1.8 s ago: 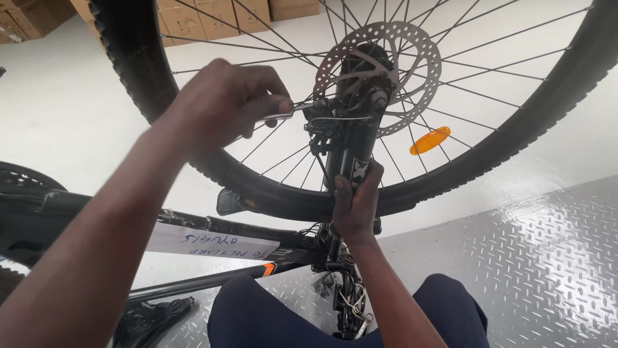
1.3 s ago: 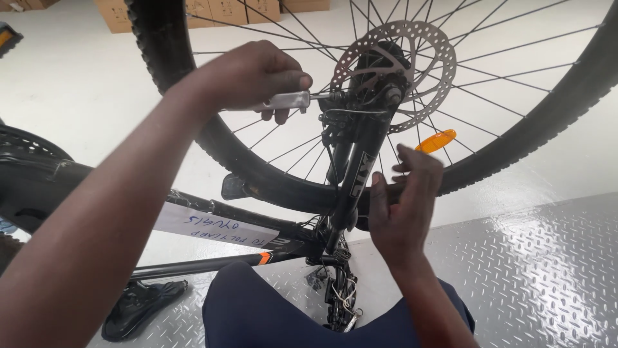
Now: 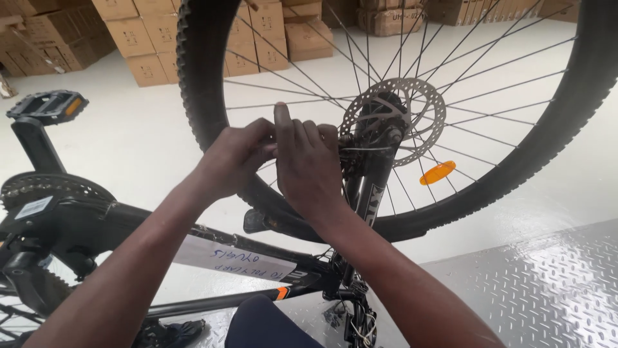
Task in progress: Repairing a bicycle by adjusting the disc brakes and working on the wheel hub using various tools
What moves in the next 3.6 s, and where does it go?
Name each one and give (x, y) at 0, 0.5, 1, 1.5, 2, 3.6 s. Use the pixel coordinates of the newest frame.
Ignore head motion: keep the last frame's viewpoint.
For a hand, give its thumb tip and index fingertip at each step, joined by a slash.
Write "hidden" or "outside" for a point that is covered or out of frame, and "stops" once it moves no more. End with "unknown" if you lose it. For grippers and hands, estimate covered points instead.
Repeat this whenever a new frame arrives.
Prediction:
silver folding hex key tool: (273, 146) (267, 152) (309, 214) (309, 270) (290, 222) outside
left hand: (278, 143)/(280, 139) (262, 146)/(260, 151) (318, 236)/(303, 212) (285, 257)/(283, 275) (294, 231)/(281, 231) outside
right hand: (277, 145)/(280, 103) (275, 155)/(273, 133) (318, 230)/(308, 211) (332, 275)/(329, 279) (367, 211)/(397, 198) (379, 219)/(391, 232)

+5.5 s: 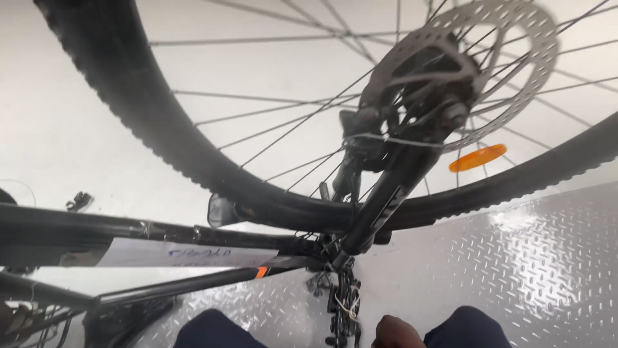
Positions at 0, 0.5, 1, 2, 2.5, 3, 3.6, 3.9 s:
long offset ring wrench: hidden hidden (468, 250) (420, 191) (461, 169) (438, 173) (502, 177) outside

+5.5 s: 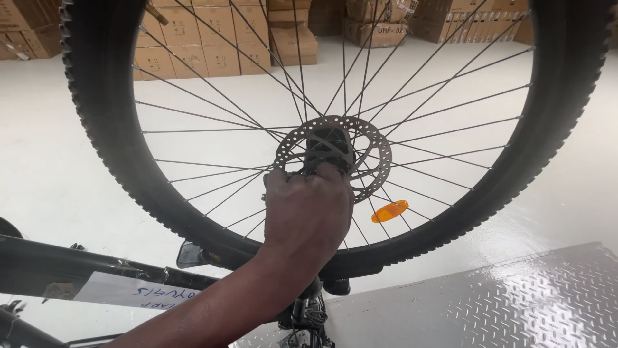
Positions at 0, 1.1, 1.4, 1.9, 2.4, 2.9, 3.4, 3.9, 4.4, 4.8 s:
long offset ring wrench: hidden (394, 319) (367, 280) (376, 220) (340, 247) (407, 233) (470, 173) (346, 251) (438, 211) (350, 246)
left hand: (337, 179)/(320, 182) (394, 296)/(398, 266) (313, 233)/(268, 189) (329, 228)/(279, 181) (328, 229)/(277, 183) stops

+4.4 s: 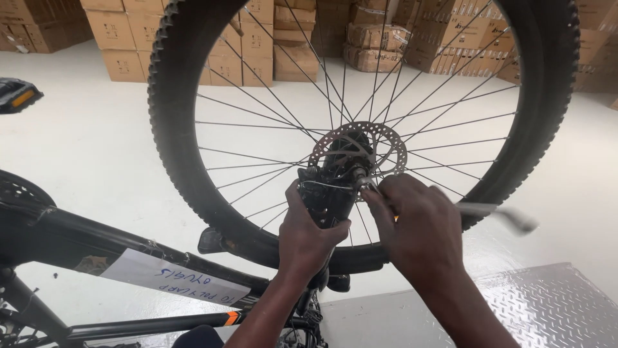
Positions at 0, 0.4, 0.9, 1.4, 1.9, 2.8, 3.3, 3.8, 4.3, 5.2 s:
long offset ring wrench: (444, 206) (369, 235) (377, 226) (456, 184) (429, 201) (364, 332) (382, 319) (396, 309) (482, 239) (403, 153)
left hand: (348, 224)/(305, 181) (349, 224)/(305, 181) (344, 225)/(303, 181) (346, 224)/(304, 181) (343, 225)/(303, 181) (370, 185)/(367, 175) (384, 167)/(360, 182) (378, 160)/(356, 174) (372, 158)/(357, 176) (404, 158)/(380, 176)
right hand: (366, 191)/(379, 202) (359, 178)/(354, 200) (367, 181)/(365, 198) (359, 184)/(377, 193) (356, 178)/(367, 192) (360, 299)/(355, 318) unknown

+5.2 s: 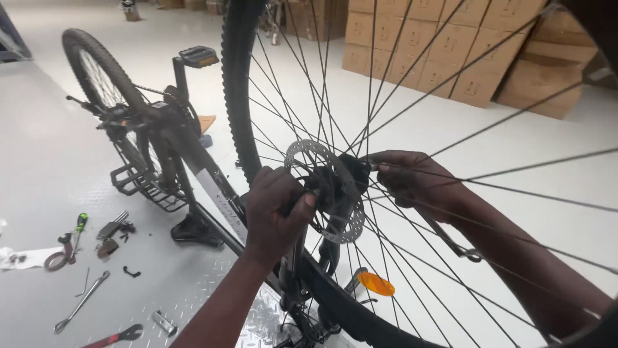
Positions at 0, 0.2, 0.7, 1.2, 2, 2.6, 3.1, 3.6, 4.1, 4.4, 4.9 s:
long offset ring wrench: (425, 213) (437, 218) (422, 214) (375, 200) (371, 194) (388, 213) (386, 211) (391, 204) (387, 205) (381, 204) (383, 201)
left hand: (312, 191)/(296, 200) (318, 187)/(299, 197) (313, 178)/(314, 172) (313, 182)/(316, 186) (315, 181)/(317, 188) (316, 180)/(317, 186) (312, 180)/(316, 187) (311, 182)/(314, 188) (309, 182)/(312, 188) (313, 183)/(316, 186) (314, 183)/(318, 188)
right hand: (379, 164)/(363, 156) (379, 160)/(363, 156) (385, 169)/(372, 158) (374, 163)/(368, 151) (376, 174)/(367, 153) (374, 156)/(370, 161) (376, 153)/(364, 151) (373, 151)/(367, 154) (377, 149)/(371, 153) (381, 142)/(369, 150) (389, 141)/(373, 148)

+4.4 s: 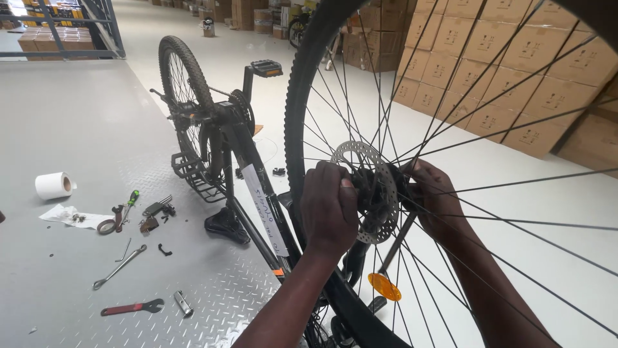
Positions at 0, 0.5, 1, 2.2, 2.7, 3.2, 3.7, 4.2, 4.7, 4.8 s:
long offset ring wrench: (407, 224) (409, 221) (417, 214) (430, 300) hidden hidden hidden hidden hidden hidden
left hand: (344, 182)/(346, 188) (345, 182)/(347, 190) (343, 184)/(346, 193) (340, 184)/(346, 190) (338, 186)/(337, 200) (329, 166)/(333, 182) (341, 177)/(339, 190) (348, 184)/(343, 188) (342, 176)/(342, 187) (344, 176)/(344, 188)
right hand: (415, 163)/(402, 170) (423, 164)/(406, 169) (433, 161)/(415, 170) (441, 279)/(439, 292) unknown

